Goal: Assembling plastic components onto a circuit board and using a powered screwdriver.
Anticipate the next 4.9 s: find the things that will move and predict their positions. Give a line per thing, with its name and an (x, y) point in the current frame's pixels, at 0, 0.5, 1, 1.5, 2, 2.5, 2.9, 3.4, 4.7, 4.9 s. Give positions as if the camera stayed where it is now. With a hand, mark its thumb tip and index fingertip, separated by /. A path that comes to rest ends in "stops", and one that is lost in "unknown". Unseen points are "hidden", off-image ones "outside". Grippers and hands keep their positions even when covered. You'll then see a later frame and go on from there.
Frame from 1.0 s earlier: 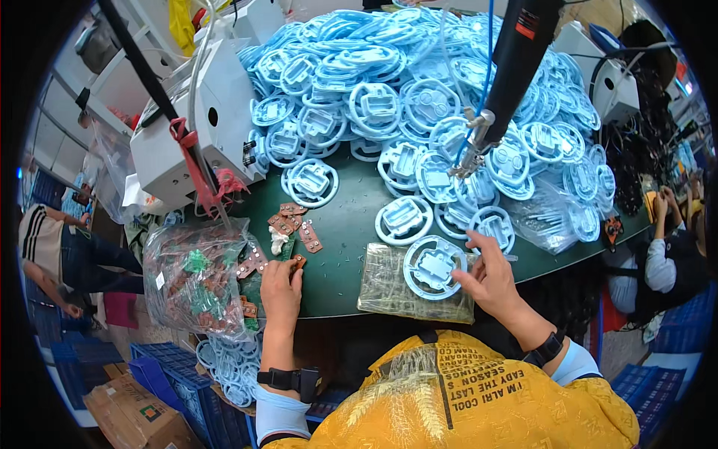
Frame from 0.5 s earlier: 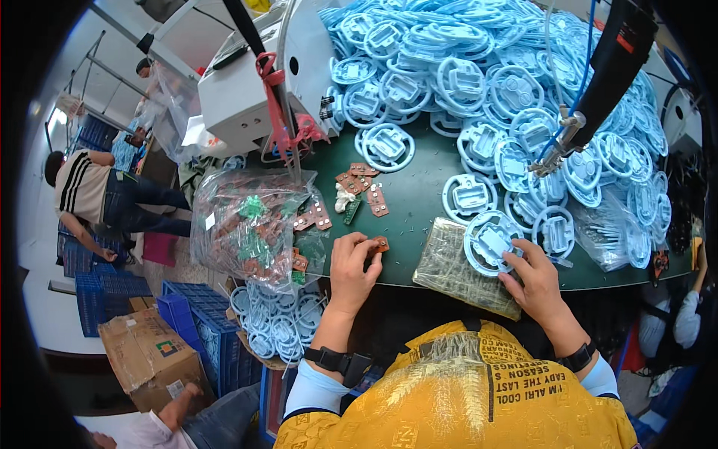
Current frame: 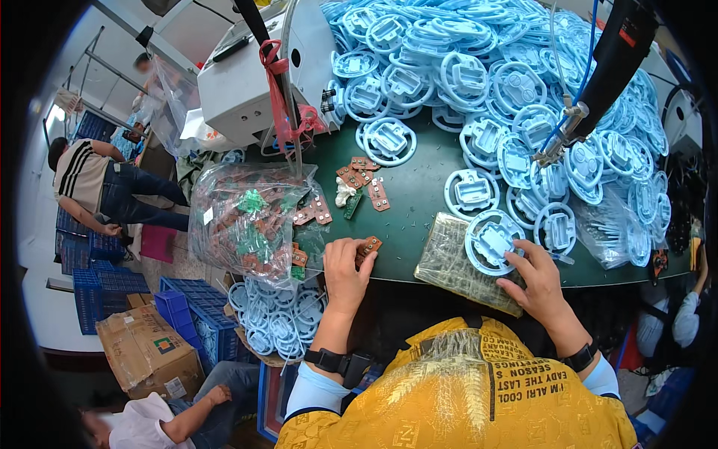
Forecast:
light blue plastic wheel-shaped housing: (495, 242) (491, 244) (494, 243) (488, 251) (485, 262) (480, 268) (486, 265) (485, 261) (469, 249) (460, 250)
small brown circuit board: (369, 246) (361, 247) (434, 259) (442, 263) (483, 260) (478, 265) (481, 260) (481, 259) (466, 246) (457, 247)
left hand: (371, 255)/(364, 246) (356, 253)/(356, 246) (426, 263)/(433, 254) (435, 267)/(444, 258) (475, 262)/(486, 255) (473, 265)/(485, 259) (471, 276)/(483, 258) (467, 280)/(484, 256) (452, 263)/(462, 242) (450, 266)/(456, 246)
right hand: (503, 283)/(510, 256) (508, 278)/(512, 261) (506, 284)/(502, 257) (517, 276)/(514, 261) (512, 276)/(509, 263) (505, 273)/(503, 263) (598, 239)/(599, 237) (602, 235)/(601, 230) (601, 253)/(606, 245) (594, 268)/(598, 253)

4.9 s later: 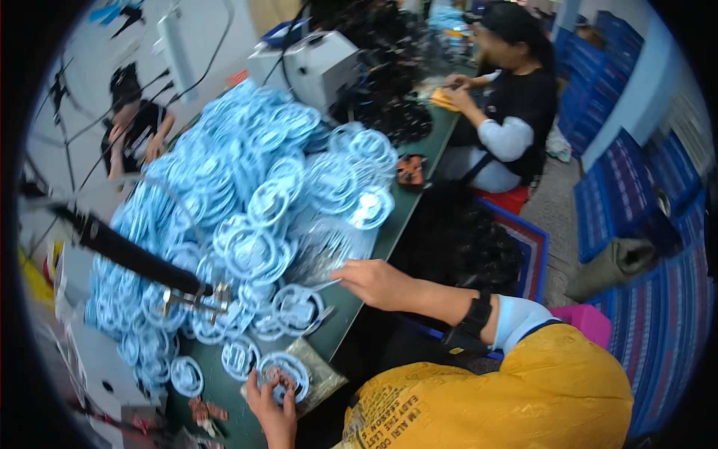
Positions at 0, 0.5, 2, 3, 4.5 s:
light blue plastic wheel-shaped housing: (283, 377) (291, 365) (292, 369) stops
small brown circuit board: (278, 378) (289, 368) (291, 371) stops
thin light blue plastic stick: (330, 284) (339, 327) (308, 333) (303, 362) (317, 341)
left hand: (291, 391)/(277, 379) (316, 381)/(284, 367) (302, 386)/(285, 372) (304, 393)/(283, 377) (317, 391)/(285, 376)
right hand: (347, 284)/(334, 274) (356, 321)/(345, 315) (326, 337)/(305, 330) (303, 374)/(286, 367) (319, 346)/(315, 341)

